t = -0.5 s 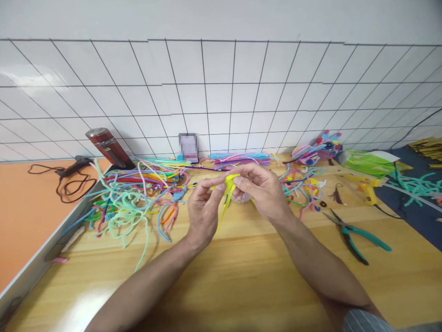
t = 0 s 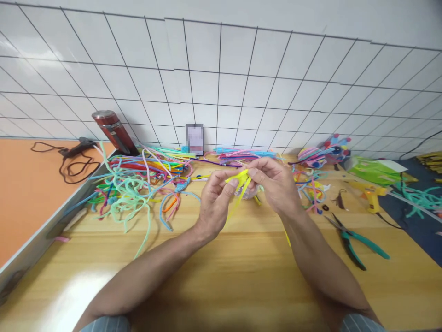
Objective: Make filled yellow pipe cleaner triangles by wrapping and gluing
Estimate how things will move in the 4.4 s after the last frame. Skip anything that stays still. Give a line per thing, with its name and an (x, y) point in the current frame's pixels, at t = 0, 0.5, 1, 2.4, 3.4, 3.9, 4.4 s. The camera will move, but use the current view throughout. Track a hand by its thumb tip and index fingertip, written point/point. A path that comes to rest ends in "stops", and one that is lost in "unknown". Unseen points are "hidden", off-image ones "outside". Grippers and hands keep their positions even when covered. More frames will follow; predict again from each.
yellow pipe cleaner triangle: (242, 179) (249, 183) (251, 183) (251, 185) (244, 182) stops
left hand: (239, 180)/(238, 174) (239, 183)/(246, 174) (239, 181)/(247, 173) (242, 181)/(246, 180) (247, 185)/(241, 182) (248, 185)/(241, 183) (244, 180)/(237, 181)
right hand: (248, 168)/(247, 170) (254, 168)/(256, 168) (257, 168)/(258, 167) (256, 171)/(258, 173) (248, 178)/(247, 180) (249, 179)/(246, 184) (246, 179)/(243, 181)

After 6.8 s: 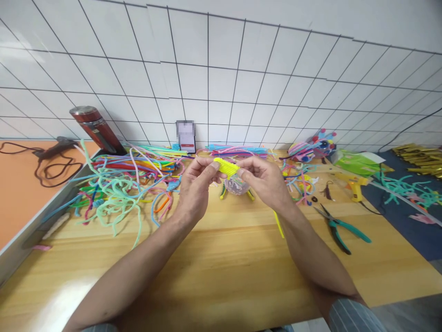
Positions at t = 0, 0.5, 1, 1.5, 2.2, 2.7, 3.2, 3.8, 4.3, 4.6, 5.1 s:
yellow pipe cleaner triangle: (227, 168) (227, 169) (228, 169) (228, 170) (233, 171) (232, 172) (231, 173) (231, 173) (224, 176) (225, 179) (230, 180)
left hand: (221, 162)/(214, 166) (222, 163)/(216, 165) (223, 164)/(216, 165) (222, 165)/(220, 159) (225, 167)/(223, 163) (228, 168)/(223, 164) (226, 166)/(224, 165) (228, 170)/(227, 168) (232, 177)/(230, 175) (230, 176)/(228, 180) (233, 176)/(228, 180)
right hand: (239, 171)/(234, 169) (237, 171)/(236, 170) (238, 171)/(239, 172) (238, 172)/(239, 173) (243, 172)/(243, 174) (242, 174)/(242, 174) (238, 175)/(240, 174) (239, 175)/(241, 174) (236, 179)/(236, 180) stops

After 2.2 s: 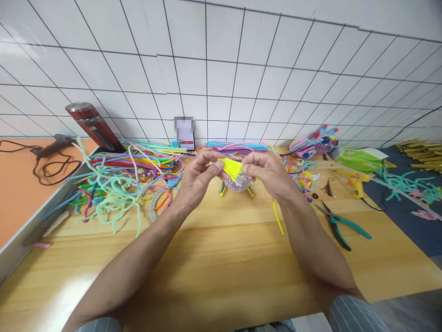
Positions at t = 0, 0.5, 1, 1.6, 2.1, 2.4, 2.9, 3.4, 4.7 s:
yellow pipe cleaner triangle: (232, 168) (231, 169) (230, 169) (230, 170) (223, 173) (224, 176) (229, 176) stops
left hand: (224, 164)/(223, 159) (227, 165)/(222, 160) (225, 163)/(223, 161) (227, 166)/(227, 165) (232, 174)/(229, 172) (230, 173)/(227, 176) (232, 173)/(227, 177) (229, 174)/(227, 179) (225, 176)/(224, 181)
right hand: (243, 169)/(243, 170) (242, 171)/(242, 171) (238, 171)/(239, 170) (239, 171)/(240, 170) (236, 176)/(235, 177) (236, 175)/(233, 177) (239, 175)/(236, 177) (239, 176)/(235, 176) (238, 173)/(233, 174)

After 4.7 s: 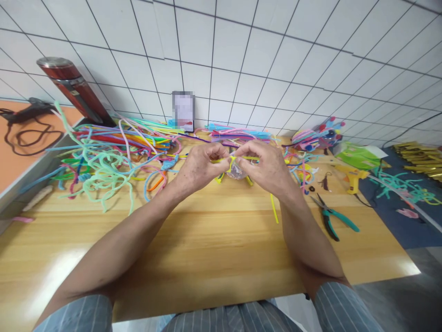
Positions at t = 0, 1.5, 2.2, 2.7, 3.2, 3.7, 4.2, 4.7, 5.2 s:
yellow pipe cleaner triangle: (231, 160) (228, 157) (224, 156) (222, 153) stops
left hand: (227, 160)/(226, 165) (228, 153)/(224, 158) (227, 148)/(221, 154) (221, 142)/(215, 150) (220, 142)/(217, 147) (220, 140)/(216, 145) stops
right hand: (240, 159)/(236, 159) (237, 155)/(232, 155) (231, 153)/(223, 154) (232, 155)/(219, 146) (233, 157)/(217, 142) (229, 156)/(222, 148) (230, 155)/(229, 154) stops

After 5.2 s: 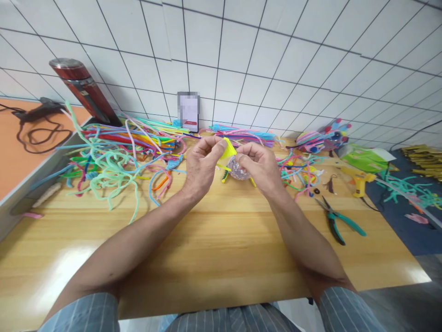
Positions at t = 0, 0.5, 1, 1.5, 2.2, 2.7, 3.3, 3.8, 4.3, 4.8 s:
yellow pipe cleaner triangle: (228, 150) (229, 150) (229, 149) (229, 149) (230, 148) (231, 153) (240, 157) (227, 150) (224, 149) (225, 153)
left hand: (229, 139)/(223, 146) (228, 140)/(224, 146) (228, 140)/(224, 145) (228, 140)/(224, 145) (232, 142)/(226, 146) (234, 152)/(235, 154) (238, 162)/(240, 162) (227, 139)/(221, 147) (224, 138)/(217, 147) (226, 143)/(220, 150)
right hand: (235, 157)/(237, 157) (235, 156)/(237, 157) (234, 157)/(237, 158) (233, 156)/(237, 158) (233, 155)/(238, 159) (235, 157)/(238, 159) (234, 155)/(239, 159) (235, 152)/(237, 146) (233, 156)/(237, 145) (233, 156)/(234, 155)

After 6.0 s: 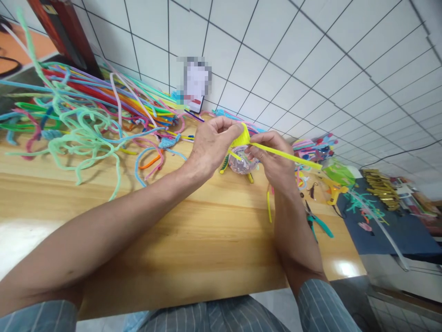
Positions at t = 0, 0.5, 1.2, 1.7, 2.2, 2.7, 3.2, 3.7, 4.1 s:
yellow pipe cleaner triangle: (242, 137) (244, 135) (245, 135) (251, 135) (250, 138) (237, 137) (252, 161) (259, 188) (235, 209)
left hand: (242, 127)/(238, 134) (240, 127)/(240, 134) (242, 126)/(242, 133) (255, 123)/(249, 132) (251, 127)/(244, 134) (235, 126)/(229, 130) (257, 158)/(244, 152) (263, 190)/(258, 178) (237, 198)/(235, 191)
right hand: (248, 146)/(252, 143) (249, 145)/(253, 144) (251, 145)/(254, 144) (259, 144)/(261, 144) (259, 141)/(260, 142) (254, 139)/(249, 138) (256, 167)/(253, 169) (271, 188)/(264, 192) (258, 191)/(254, 193)

